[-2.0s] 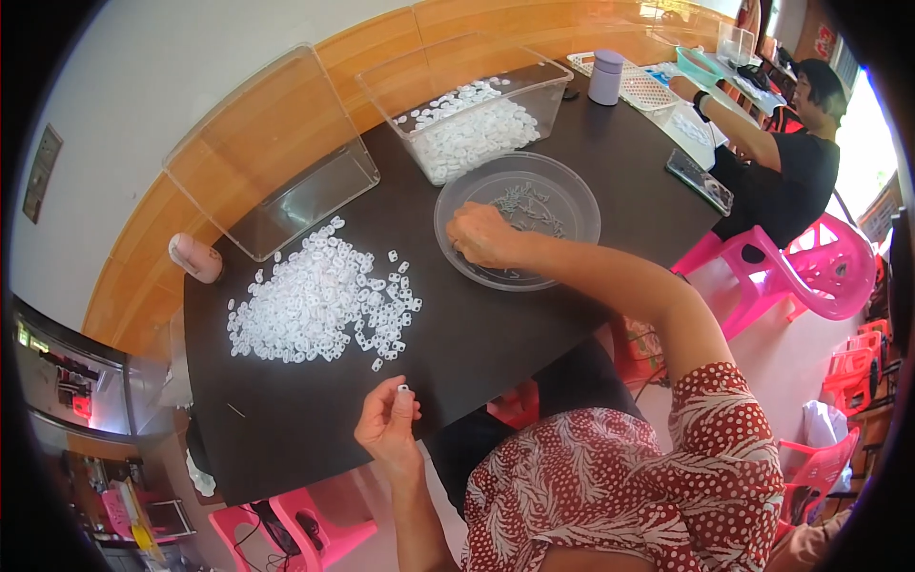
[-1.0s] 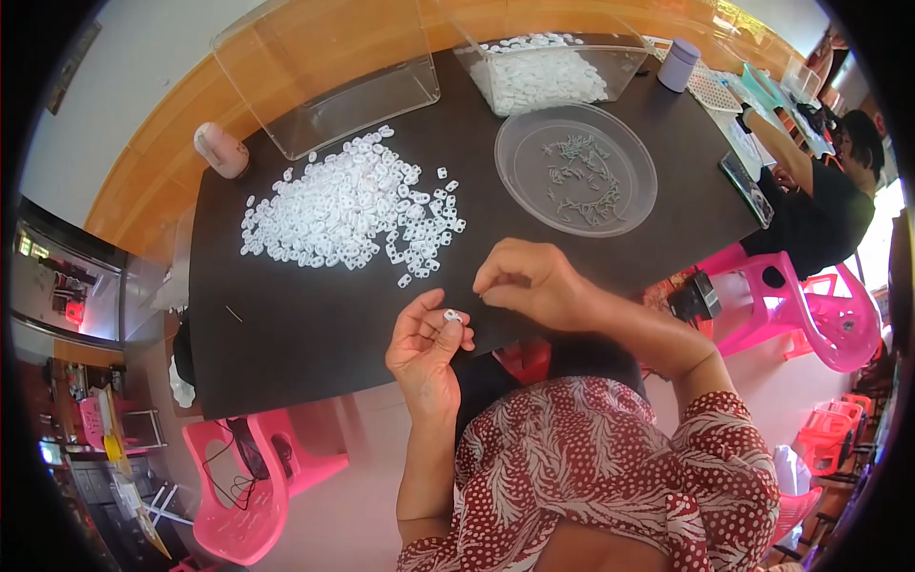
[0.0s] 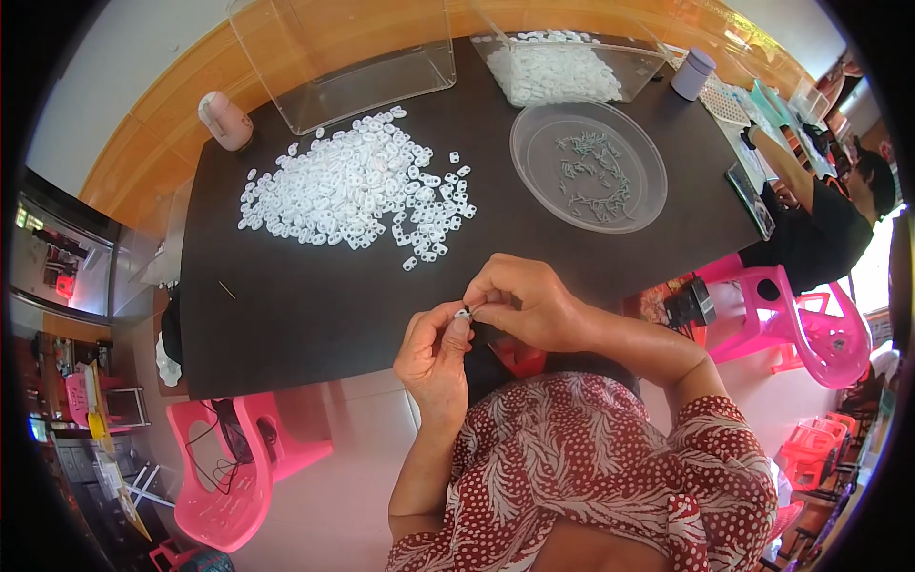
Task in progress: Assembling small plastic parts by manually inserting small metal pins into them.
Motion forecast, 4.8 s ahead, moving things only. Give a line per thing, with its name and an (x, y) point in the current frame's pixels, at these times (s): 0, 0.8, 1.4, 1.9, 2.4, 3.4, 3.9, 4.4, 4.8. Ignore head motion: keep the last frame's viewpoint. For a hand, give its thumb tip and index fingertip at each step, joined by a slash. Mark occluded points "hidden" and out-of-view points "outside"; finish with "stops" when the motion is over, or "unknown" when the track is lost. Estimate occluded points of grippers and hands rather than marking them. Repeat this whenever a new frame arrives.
white plastic shell half: (462, 315) (458, 319) (452, 316) (448, 313) (432, 302) stops
small metal pin: (467, 309) (462, 312) (458, 314) (450, 306) (443, 298) stops
left hand: (464, 315)/(461, 306) (458, 319)/(455, 309) (453, 317)/(450, 308) (449, 314)/(448, 304) (432, 304)/(432, 292) stops
right hand: (480, 311)/(478, 300) (467, 311)/(466, 302) (471, 313)/(475, 310) (465, 306)/(472, 306) (445, 188)/(434, 187) (428, 195)/(427, 187) (431, 183)/(425, 181) (429, 190)/(425, 186) (432, 198)/(433, 187)

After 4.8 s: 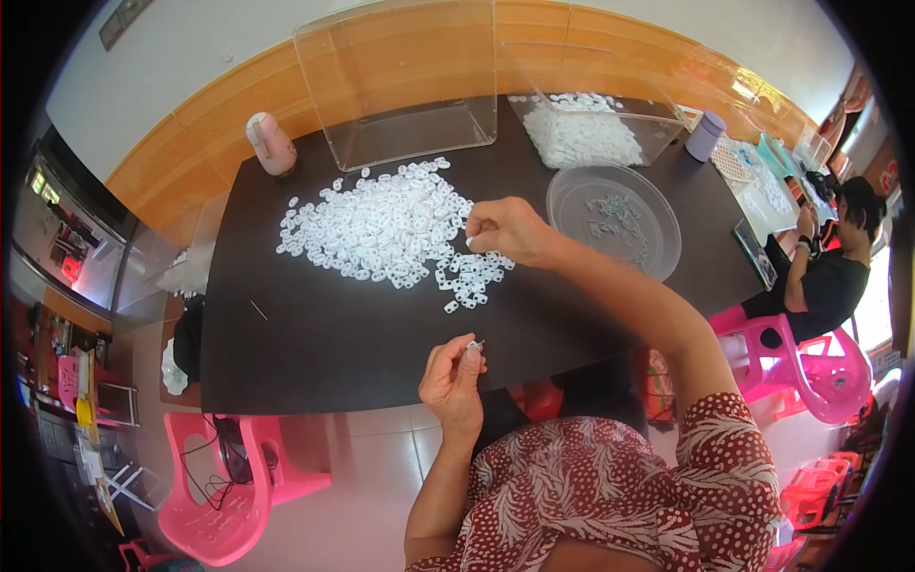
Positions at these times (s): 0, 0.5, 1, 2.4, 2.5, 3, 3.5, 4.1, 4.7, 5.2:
white plastic shell half: (473, 346) (478, 343) (484, 348) (495, 360) (493, 360) (495, 364) (498, 369) (498, 372) (500, 375) (498, 381)
white plastic shell half: (470, 240) (500, 326) (497, 339) (494, 352) (492, 353) (497, 357) (499, 362) (499, 368) (501, 371) (499, 379)
left hand: (475, 348)/(471, 336) (475, 342)/(472, 330) (481, 348)/(479, 338) (493, 359)/(481, 344) (493, 360)/(480, 344) (487, 360)/(481, 342) (489, 367)/(488, 352) (487, 376)/(484, 359) (488, 381)/(486, 363) (488, 392)/(485, 370)
right hand: (475, 248)/(477, 238) (498, 309)/(498, 328) (502, 334)/(492, 335) (505, 350)/(499, 345) (505, 350)/(499, 344) (507, 368)/(503, 348) (505, 376)/(508, 353) (504, 381)/(506, 356) (504, 384)/(508, 359) (499, 387)/(505, 367)

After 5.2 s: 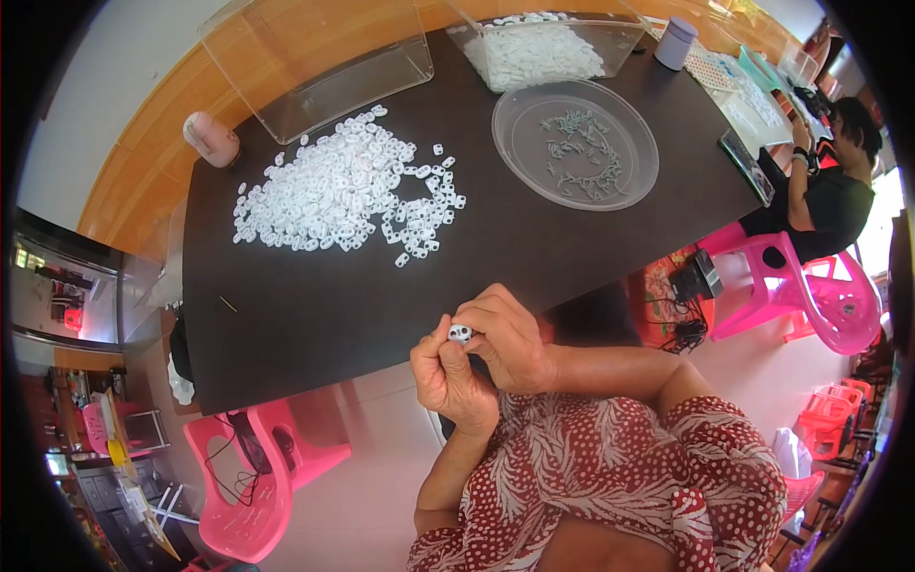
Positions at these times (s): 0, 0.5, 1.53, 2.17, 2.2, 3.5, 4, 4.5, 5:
white plastic shell half: (459, 335) (455, 333) (464, 314) outside outside hidden hidden hidden hidden
white plastic shell half: (459, 332) (455, 330) (464, 313) outside outside hidden hidden hidden hidden
white plastic shell half: hidden hidden hidden hidden hidden (423, 322) (429, 333) (451, 348) (454, 353)
left hand: (448, 348)/(446, 324) (445, 346)/(444, 326) (442, 320)/(439, 300) (400, 261)/(399, 260) (400, 261)/(399, 260) (422, 318)/(417, 307) (429, 333)/(423, 321) (451, 348)/(445, 337) (455, 354)/(449, 343)
right hand: (462, 340)/(462, 318) (456, 340)/(457, 319) (465, 318)/(468, 305) outside outside (520, 163)/(517, 154) (527, 172)/(524, 168) (472, 338)/(469, 327) (469, 345)/(468, 333)

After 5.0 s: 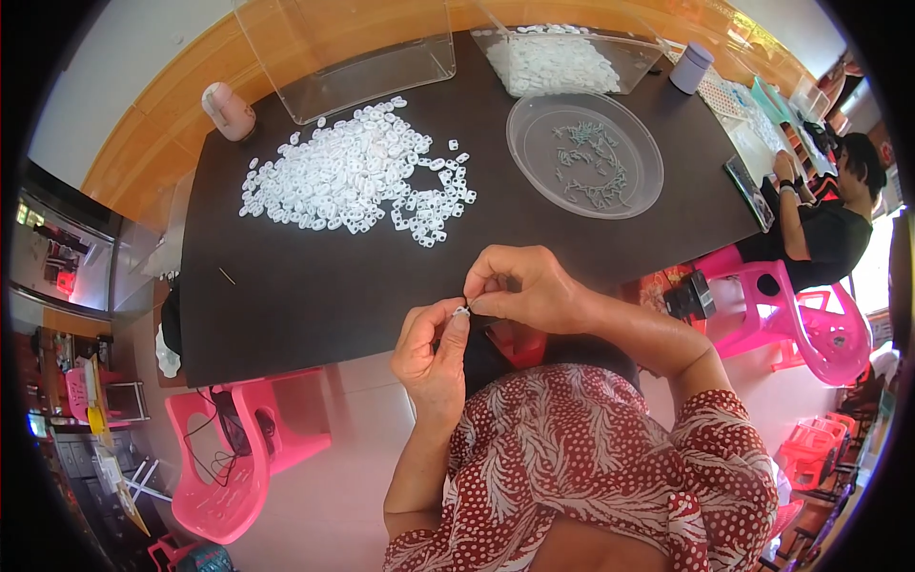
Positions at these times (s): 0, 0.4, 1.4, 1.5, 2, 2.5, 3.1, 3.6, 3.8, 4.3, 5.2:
white plastic shell half: (462, 312) (461, 316) (445, 314) (446, 311) (411, 285) (413, 288) (428, 292) (439, 305) (442, 308) (444, 309) (452, 308)
small metal pin: (467, 305) (463, 310) hidden hidden (417, 278) (421, 282) (436, 286) (442, 296) (443, 299) hidden hidden
white plastic shell half: hidden hidden hidden hidden hidden (423, 164) (446, 284) (453, 281) (449, 287) (446, 296) (451, 300)
left hand: (463, 313)/(458, 303) (462, 316)/(455, 309) (449, 314)/(443, 306) (447, 312)/(442, 305) (413, 288)/(409, 276) (417, 289)/(411, 278) (424, 290)/(425, 283) (436, 306)/(428, 291) (439, 309)/(434, 294) (441, 310)/(431, 293) (451, 307)/(441, 285)
right hand: (477, 304)/(477, 293) (472, 313)/(472, 302) (455, 310)/(464, 308) (454, 308)/(462, 307) (444, 165)/(443, 161) (433, 173)/(439, 163) (452, 286)/(444, 279) (458, 279)/(447, 272) (457, 280)/(448, 277) (454, 289)/(445, 286) (467, 297)/(456, 292)

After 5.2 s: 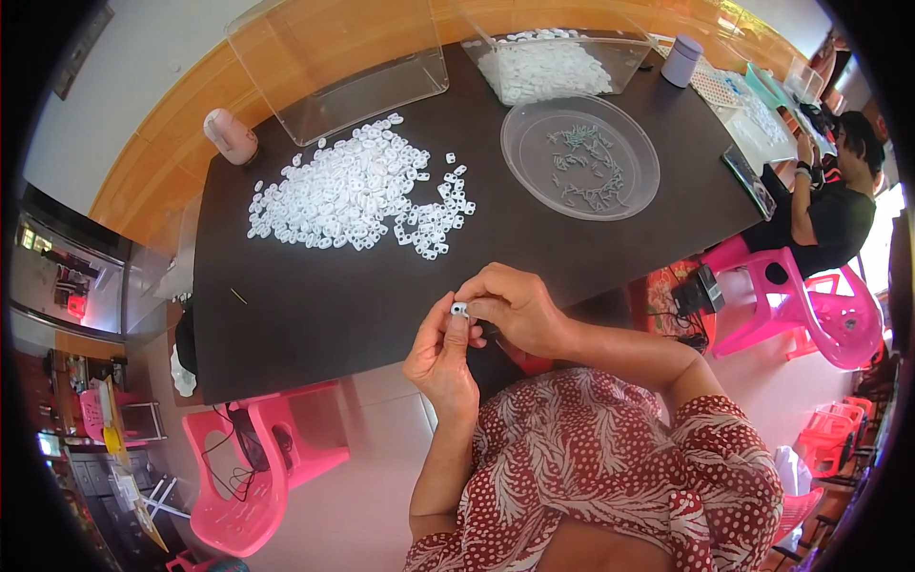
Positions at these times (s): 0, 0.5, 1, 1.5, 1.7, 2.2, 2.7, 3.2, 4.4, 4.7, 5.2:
white plastic shell half: (460, 315) (462, 312) (465, 320) (459, 325) (460, 328) (458, 329) (461, 324) (454, 305) (464, 275) (457, 289) (452, 298)
white plastic shell half: (459, 307) (462, 305) (466, 315) (459, 321) (460, 324) (458, 326) (461, 322) (455, 303) (465, 274) (457, 288) (452, 297)
left hand: (459, 314)/(449, 293) (452, 313)/(450, 296) (453, 325)/(451, 309) (449, 333)/(442, 315) (448, 335)/(444, 319) (446, 335)/(446, 325) (445, 329)/(450, 324) (440, 314)/(439, 291) (465, 286)/(449, 262) (457, 293)/(444, 273) (447, 301)/(441, 285)
right hand: (475, 304)/(464, 299) (478, 317)/(465, 296) (474, 328)/(467, 302) (465, 337)/(461, 306) (465, 338)/(461, 310) (465, 334)/(462, 313) (467, 327)/(465, 311) (464, 307)/(463, 288) (476, 278)/(467, 262) (469, 291)/(461, 278) (464, 298)/(457, 288)

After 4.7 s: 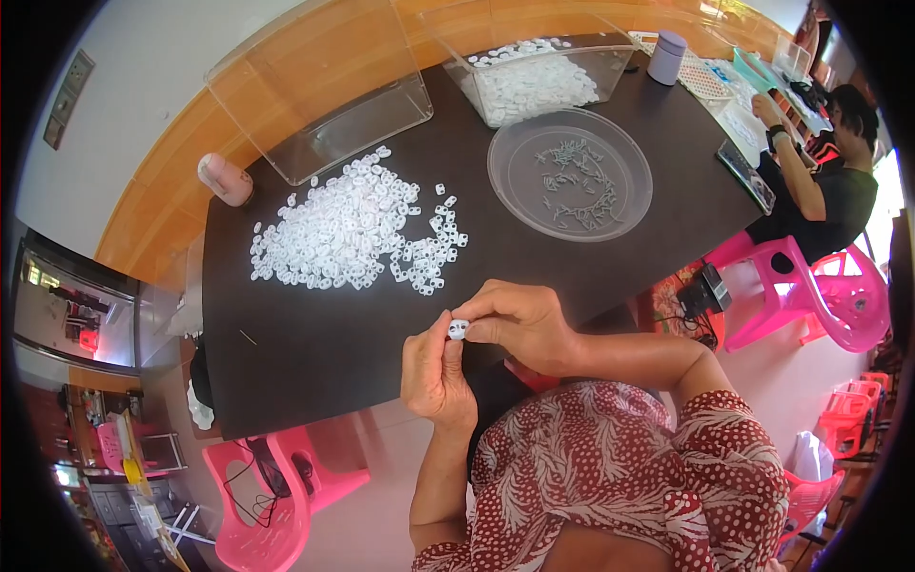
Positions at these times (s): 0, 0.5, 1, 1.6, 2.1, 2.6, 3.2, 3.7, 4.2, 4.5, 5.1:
white plastic shell half: (457, 330) (454, 338) (454, 334) (528, 17) hidden hidden hidden hidden hidden hidden hidden
white plastic shell half: (457, 329) (454, 337) (454, 333) (528, 17) hidden hidden hidden hidden hidden hidden hidden
white plastic shell half: hidden hidden hidden hidden hidden hidden hidden hidden hidden (433, 319) (451, 323)
left hand: (458, 334)/(445, 315) (449, 342)/(443, 325) (450, 337)/(440, 320) (397, 317)/(387, 297) (388, 298)/(385, 267) (359, 299)/(358, 275) (378, 273)/(378, 270) (403, 297)/(405, 296) (401, 319)/(399, 316) (435, 315)/(431, 317) (453, 318)/(447, 318)
right hand: (469, 331)/(461, 319) (465, 338)/(458, 328) (466, 341)/(455, 321) (530, 22)/(533, 15) (496, 133)/(488, 129) (477, 222)/(471, 215) (484, 273)/(478, 267) (441, 299)/(434, 294) (555, 194)/(547, 191) (539, 183)/(532, 181) (520, 188)/(516, 186)

